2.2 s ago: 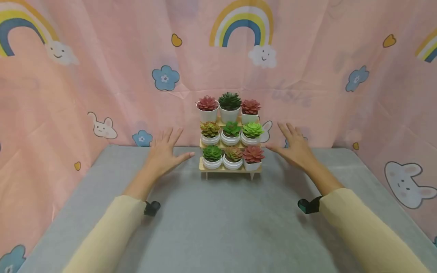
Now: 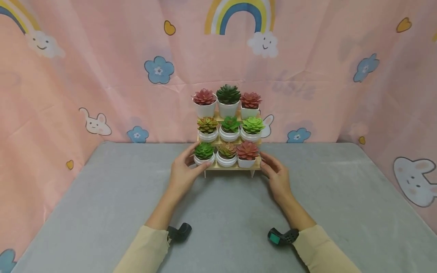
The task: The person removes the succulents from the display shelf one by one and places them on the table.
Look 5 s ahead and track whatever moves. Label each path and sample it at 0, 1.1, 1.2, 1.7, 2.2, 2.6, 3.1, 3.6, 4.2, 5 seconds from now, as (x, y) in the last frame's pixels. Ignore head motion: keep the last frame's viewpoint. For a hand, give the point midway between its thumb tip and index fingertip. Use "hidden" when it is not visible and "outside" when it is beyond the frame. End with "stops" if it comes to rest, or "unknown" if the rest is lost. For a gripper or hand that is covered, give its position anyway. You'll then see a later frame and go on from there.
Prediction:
small green succulent in round white pot: (204, 155) (182, 141) (182, 141) (187, 140) stops
left hand: (212, 151) (189, 139) (189, 139) (194, 136) (198, 138) (196, 139) (193, 136) (201, 133) (222, 142) (236, 153)

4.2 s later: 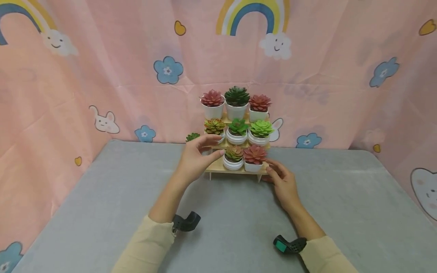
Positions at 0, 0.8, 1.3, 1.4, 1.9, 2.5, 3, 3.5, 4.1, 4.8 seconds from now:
orange-green succulent in round white pot: (234, 158) (233, 158) (233, 158) (234, 159) (234, 159) (231, 155) (210, 137) (184, 131) (172, 140) (171, 148)
left hand: (229, 144) (242, 157) (245, 159) (244, 159) (244, 159) (241, 155) (220, 137) (194, 129) (183, 139) (182, 147)

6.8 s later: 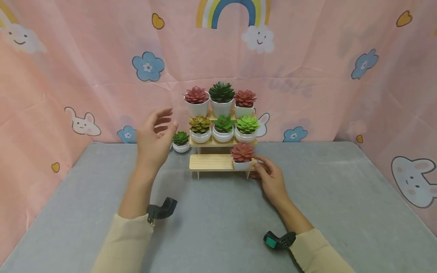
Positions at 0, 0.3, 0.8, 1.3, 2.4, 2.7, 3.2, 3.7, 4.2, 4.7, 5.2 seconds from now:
pink succulent in square white pot: (242, 156) (242, 156) (242, 156) (244, 156) (243, 157) (240, 157) (239, 158) (237, 156) (220, 137) (182, 122) (160, 121)
left hand: (182, 116) (210, 125) (240, 148) (251, 158) (250, 160) (247, 161) (248, 158) (246, 155) (228, 137) (193, 121) (171, 120)

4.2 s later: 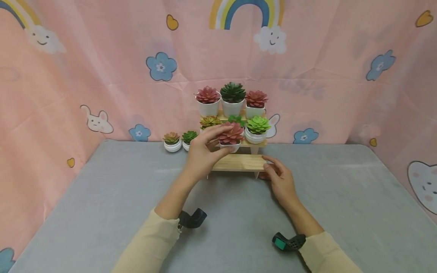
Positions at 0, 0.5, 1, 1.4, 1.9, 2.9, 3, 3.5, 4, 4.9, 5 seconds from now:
pink succulent in square white pot: (231, 137) (194, 121) (173, 120) (162, 124) (153, 131) (154, 142) stops
left hand: (239, 137) (204, 120) (183, 119) (173, 123) (163, 130) (163, 140) (164, 140) (164, 140) (163, 131) (201, 120) (209, 123)

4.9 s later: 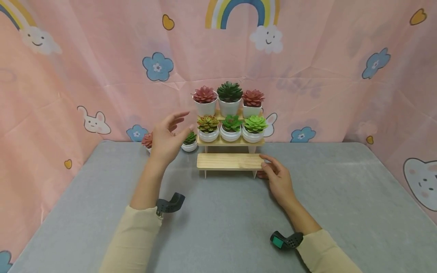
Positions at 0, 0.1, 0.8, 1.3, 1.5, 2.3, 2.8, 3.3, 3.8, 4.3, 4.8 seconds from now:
olive-yellow succulent in round white pot: (208, 128) (208, 128) (208, 129) (209, 130) (209, 129) (200, 134) (187, 134) (186, 139) (187, 142) (186, 149) (186, 153)
left hand: (198, 120) (206, 123) (222, 127) (221, 127) (221, 127) (212, 131) (198, 132) (197, 138) (198, 142) (196, 148) (195, 152)

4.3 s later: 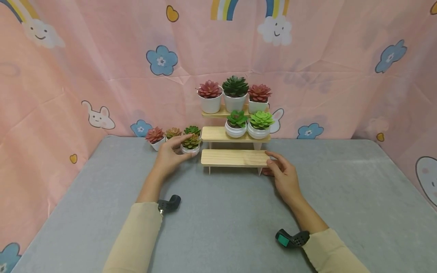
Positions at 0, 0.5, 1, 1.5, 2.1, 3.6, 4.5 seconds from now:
left hand: (200, 144) (199, 148) (197, 147) (198, 147) (199, 143) (242, 115) (250, 122)

